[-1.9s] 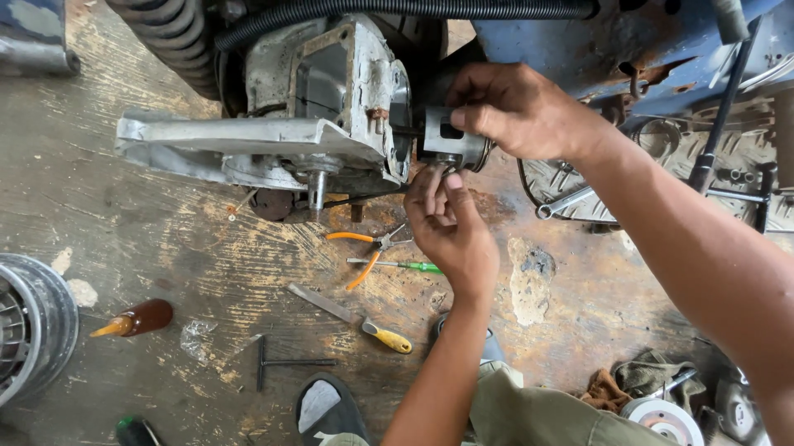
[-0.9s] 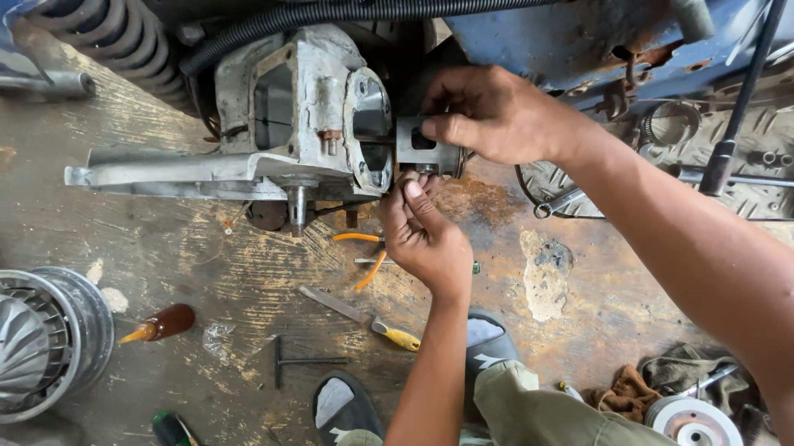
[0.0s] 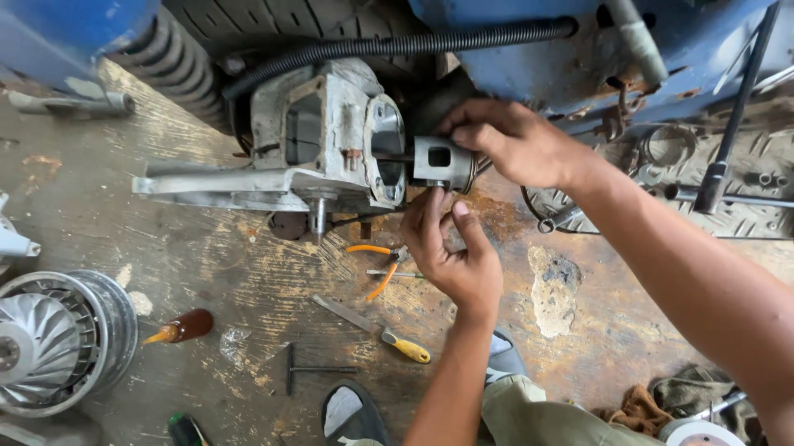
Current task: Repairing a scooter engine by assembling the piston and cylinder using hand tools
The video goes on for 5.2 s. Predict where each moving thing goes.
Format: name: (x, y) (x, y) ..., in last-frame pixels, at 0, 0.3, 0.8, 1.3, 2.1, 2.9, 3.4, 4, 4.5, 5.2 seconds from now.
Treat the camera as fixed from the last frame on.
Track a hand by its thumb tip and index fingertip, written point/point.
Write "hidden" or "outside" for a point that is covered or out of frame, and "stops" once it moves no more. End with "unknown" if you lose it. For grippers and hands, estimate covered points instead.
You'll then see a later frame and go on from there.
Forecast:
metal piston: (444, 162) (443, 161) (444, 163) (438, 165) (443, 160) (419, 149) (425, 149) (439, 157) (448, 162) (444, 136)
steel piston pin: (437, 186) (438, 183) (439, 185) (444, 193) (366, 240) hidden hidden hidden hidden hidden
steel crankshaft: (319, 216) (319, 216) (319, 216) (319, 216) (319, 216) (312, 203) (319, 201) (319, 206) (322, 215) (319, 190)
left hand: (457, 206)/(442, 187) (462, 208)/(444, 183) (456, 207)/(444, 187) (455, 212)/(445, 188) (373, 241)/(359, 244) (309, 204)/(330, 217) (320, 202)/(325, 214) (314, 215)/(332, 218) (322, 215)/(338, 229) (333, 205)/(314, 222)
right hand: (457, 137)/(446, 133) (465, 138)/(445, 135) (449, 130)/(442, 129) (435, 132)/(439, 136) (444, 156)/(441, 128) (426, 143)/(431, 120) (424, 145)/(443, 117) (443, 141)/(449, 121) (447, 143)/(454, 118) (447, 141)/(455, 107)

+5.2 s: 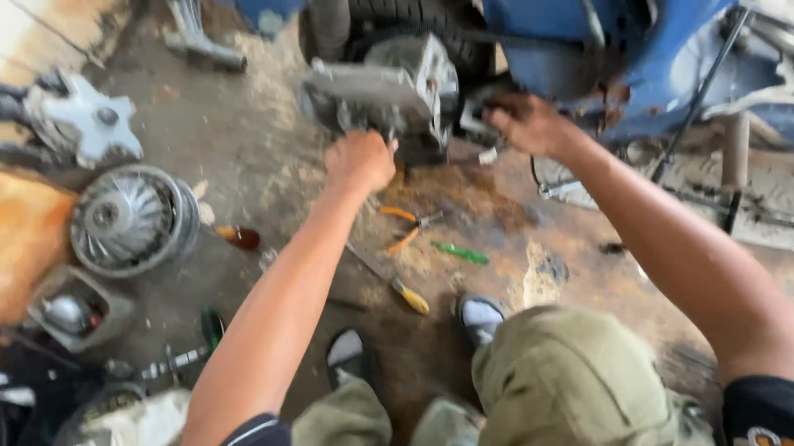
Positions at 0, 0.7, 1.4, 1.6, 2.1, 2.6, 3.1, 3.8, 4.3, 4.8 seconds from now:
metal piston: (484, 118) (485, 151) (500, 122) (502, 124) (492, 110) (493, 101) (492, 113) (494, 107) (487, 102) (490, 108)
steel crankshaft: (388, 131) (390, 149) stops
left hand: (396, 144)/(376, 157) (422, 204)/(421, 193) (450, 135)/(457, 120) (498, 120)/(519, 86) (466, 127)/(514, 89) (469, 114)/(536, 83) (469, 121)/(513, 104) (476, 122)/(515, 93) (469, 124)/(507, 87) (470, 123)/(508, 92)
right hand: (486, 117)/(496, 102) (489, 140)/(502, 128) (506, 148)/(520, 113) (485, 147)/(513, 116) (480, 137)/(507, 119) (479, 127)/(503, 108) (492, 140)/(510, 111) (496, 127)/(509, 106) (486, 133)/(501, 104) (484, 137)/(503, 114)

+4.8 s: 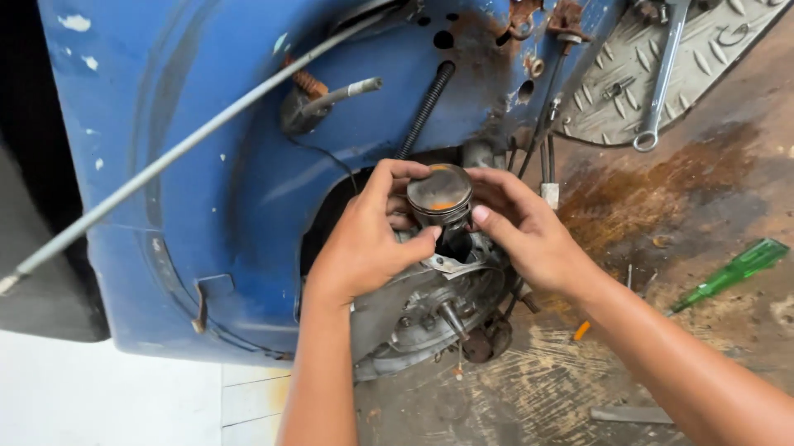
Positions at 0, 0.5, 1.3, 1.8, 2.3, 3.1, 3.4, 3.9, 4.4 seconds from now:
metal piston: (439, 199) (451, 192) (459, 192) (473, 190) (495, 198) (496, 207) (487, 206) (490, 202) (494, 203)
left hand: (436, 236)/(423, 176) (442, 226)/(435, 166) (450, 215)/(450, 163) (455, 205)/(459, 157) (390, 208)/(400, 182) (404, 195)/(410, 182) (411, 199)/(424, 206) (437, 247)/(435, 235) (509, 227)/(509, 219)
right hand: (478, 213)/(466, 176) (479, 254)/(469, 220) (486, 266)/(480, 218) (503, 168)/(507, 163) (478, 166)/(485, 175) (455, 199)/(469, 172) (449, 204)/(470, 195) (450, 194)/(468, 178) (462, 192)/(480, 169)

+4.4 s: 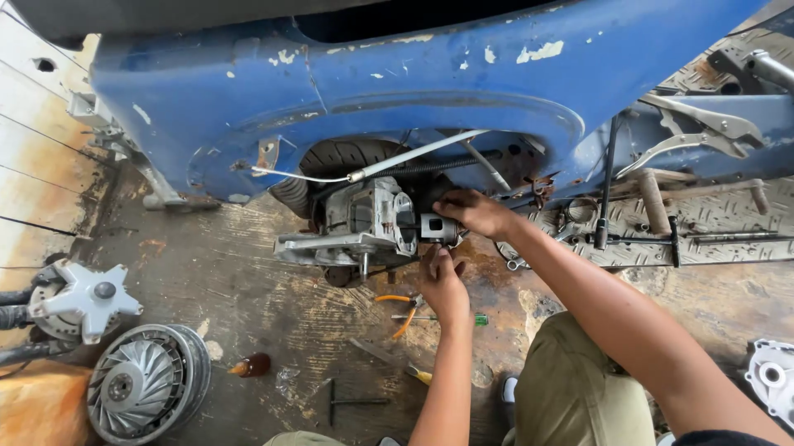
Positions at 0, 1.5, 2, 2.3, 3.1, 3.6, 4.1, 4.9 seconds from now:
left hand: (440, 251)/(438, 243) (437, 229)/(446, 237) (444, 230)/(441, 234) (446, 230)/(441, 236) (445, 232)/(444, 237) (444, 235)/(443, 238) (446, 237)/(442, 239) (449, 241)/(425, 247)
right hand: (435, 209)/(443, 196) (443, 200)/(432, 204) (439, 201)/(433, 200) (432, 198)/(432, 199) (430, 199)/(436, 213) (436, 207)/(440, 194) (435, 205)/(449, 190) (428, 226)/(435, 206)

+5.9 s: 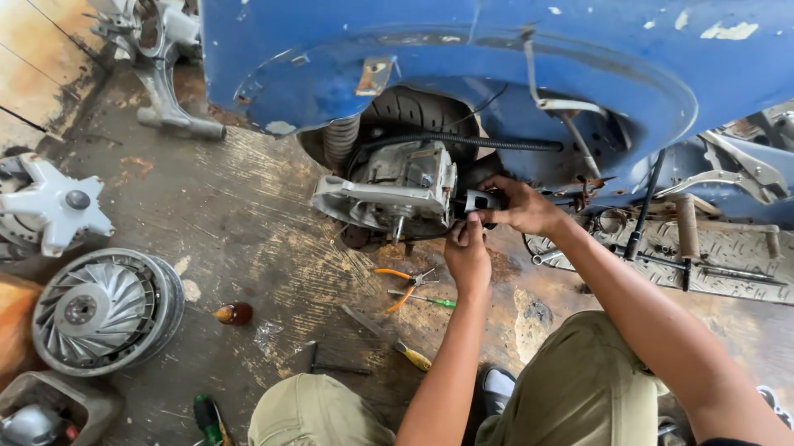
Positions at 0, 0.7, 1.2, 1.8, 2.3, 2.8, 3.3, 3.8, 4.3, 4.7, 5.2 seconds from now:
black T-handle socket wrench: (334, 367) (334, 367) (334, 367) (334, 367) (334, 367) (339, 372) (514, 327) (586, 231) (532, 187) (530, 178) (526, 165)
left hand: (472, 217)/(474, 219) (468, 220)/(475, 220) (465, 246)/(451, 244) (499, 308)/(485, 286) (356, 356)/(348, 337) (325, 376)/(312, 357) (442, 267)/(434, 261) (493, 194)/(487, 197) (504, 234)/(467, 205) (509, 232)/(464, 196) (502, 230)/(464, 199)
right hand: (476, 217)/(481, 189) (486, 208)/(484, 184) (503, 236)/(504, 196) (586, 288)/(574, 262) (386, 375)/(382, 359) (352, 369)/(353, 354) (529, 331)/(518, 303) (597, 242)/(575, 225) (531, 201)/(519, 183) (523, 190)/(523, 169) (529, 175)/(518, 168)

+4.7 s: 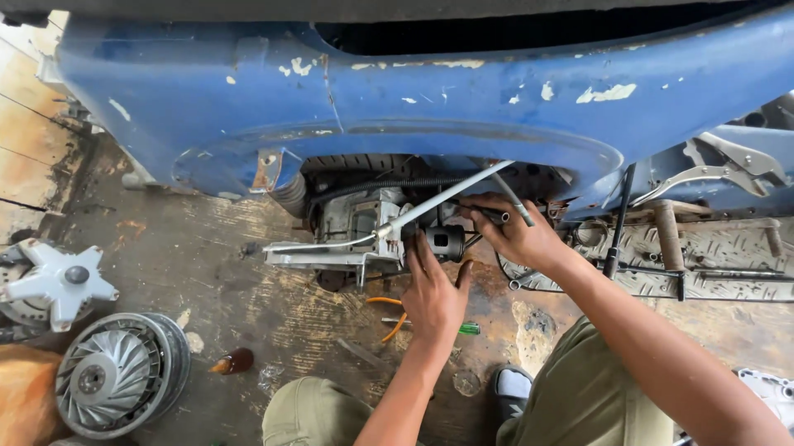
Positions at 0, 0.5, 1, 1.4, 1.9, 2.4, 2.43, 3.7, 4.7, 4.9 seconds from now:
black T-handle socket wrench: (478, 209) (475, 193) (468, 197) (470, 196) (471, 197) (471, 197) (471, 197) (467, 195) (466, 207) (469, 201)
left hand: (472, 263)/(418, 232) (465, 260)/(419, 235) (462, 275)/(433, 266) (457, 274)/(436, 267) (453, 270)/(435, 262) (460, 262)/(451, 260) (460, 262)/(452, 260) (438, 255)/(445, 247) stops
right hand: (476, 219)/(474, 197) (483, 201)/(474, 193) (485, 199)/(476, 192) (487, 196)/(479, 190) (492, 199)/(477, 192) (493, 199)/(477, 193) (493, 199)/(477, 193) (490, 186)/(477, 188) (477, 203)/(470, 200) (480, 202)/(472, 197)

